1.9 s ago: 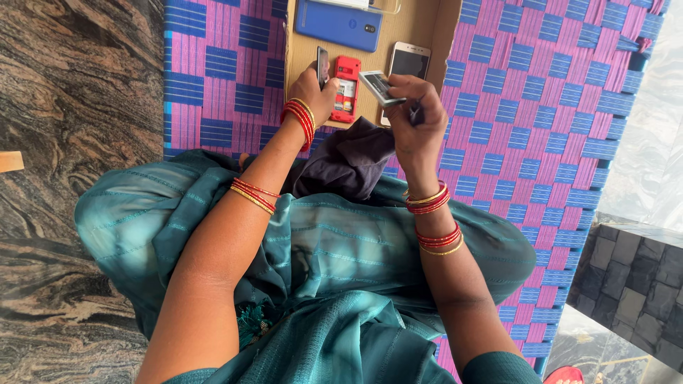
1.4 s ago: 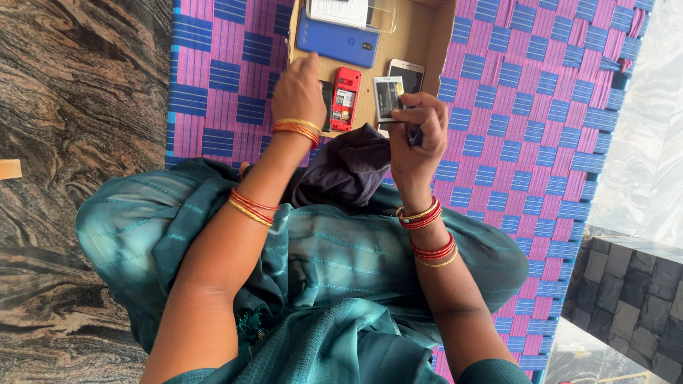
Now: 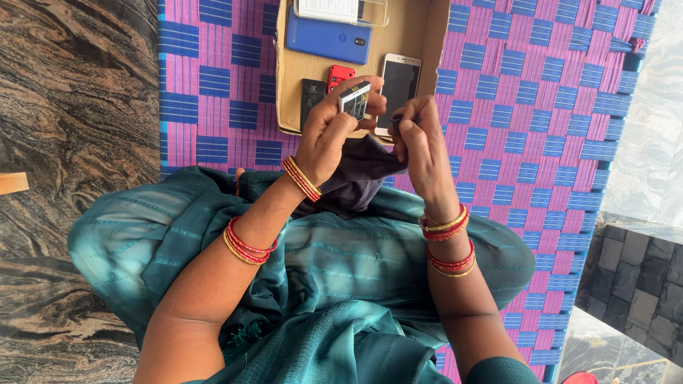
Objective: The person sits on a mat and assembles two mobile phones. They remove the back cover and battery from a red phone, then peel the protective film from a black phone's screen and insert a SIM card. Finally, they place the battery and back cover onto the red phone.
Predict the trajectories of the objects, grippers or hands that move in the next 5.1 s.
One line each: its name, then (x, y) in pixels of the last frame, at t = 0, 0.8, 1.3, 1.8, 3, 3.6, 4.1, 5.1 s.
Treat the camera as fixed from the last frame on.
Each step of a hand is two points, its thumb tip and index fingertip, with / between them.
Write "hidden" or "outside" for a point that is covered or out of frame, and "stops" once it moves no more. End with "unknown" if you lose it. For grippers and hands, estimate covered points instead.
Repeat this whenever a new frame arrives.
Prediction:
black and white phone battery: (354, 101) (372, 122) (363, 120) (371, 124) (365, 129) (366, 120) (367, 137) (368, 144)
left hand: (353, 109)/(375, 80) (358, 107)/(400, 103) (344, 102)/(390, 96) (357, 104)/(397, 96) (353, 107)/(388, 96) (375, 127)/(387, 98) (364, 134)/(385, 109) (356, 142)/(384, 119)
right hand: (405, 118)/(403, 119) (370, 132)/(382, 126) (360, 137)/(376, 132) (362, 132)/(389, 102) (354, 135)/(377, 114) (407, 101)/(411, 99) (375, 131)/(385, 122) (383, 135)/(388, 121)

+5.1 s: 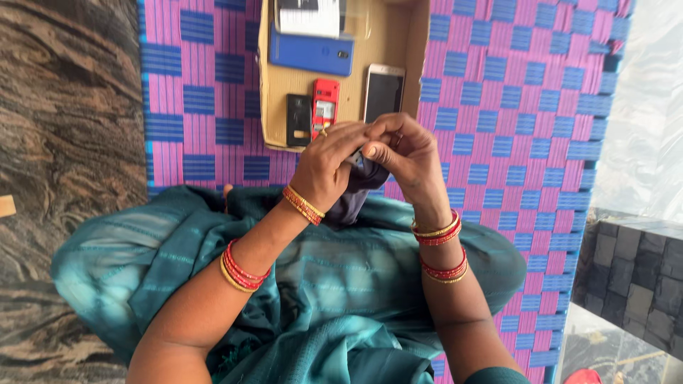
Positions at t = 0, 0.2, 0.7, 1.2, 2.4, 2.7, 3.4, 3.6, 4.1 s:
black and white phone battery: (355, 158) (360, 160) (349, 134) (336, 129) (336, 127) (337, 132) (326, 128) (331, 130) (327, 122)
dark purple cloth: (356, 190) (359, 191) (355, 185) (347, 188) stops
left hand: (344, 156)/(369, 133) (344, 157)/(373, 130) (362, 137)/(368, 117) (339, 147)/(357, 112) (337, 142)/(350, 106) (343, 148)/(361, 110) (335, 141)/(347, 101) (339, 140)/(353, 104) (335, 133)/(340, 97)
right hand: (369, 149)/(374, 134) (375, 143)/(376, 137) (363, 126)/(371, 121) (352, 135)/(357, 123) (355, 134)/(358, 128) (355, 139)/(360, 131) (346, 141)/(349, 134) (348, 140)/(351, 135) (346, 148)/(350, 133)

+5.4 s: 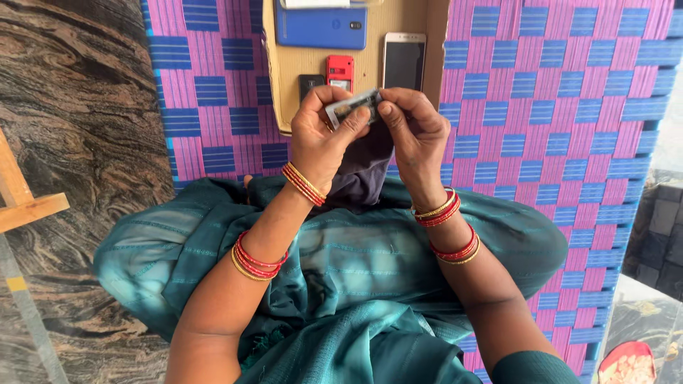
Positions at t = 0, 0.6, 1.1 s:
black and white phone battery: (353, 109) (340, 104) (350, 120)
left hand: (363, 110)/(349, 97) (348, 106)/(334, 95) (366, 125)/(361, 107)
right hand: (382, 106)/(381, 96) (371, 113)/(370, 100) (366, 113)/(367, 104)

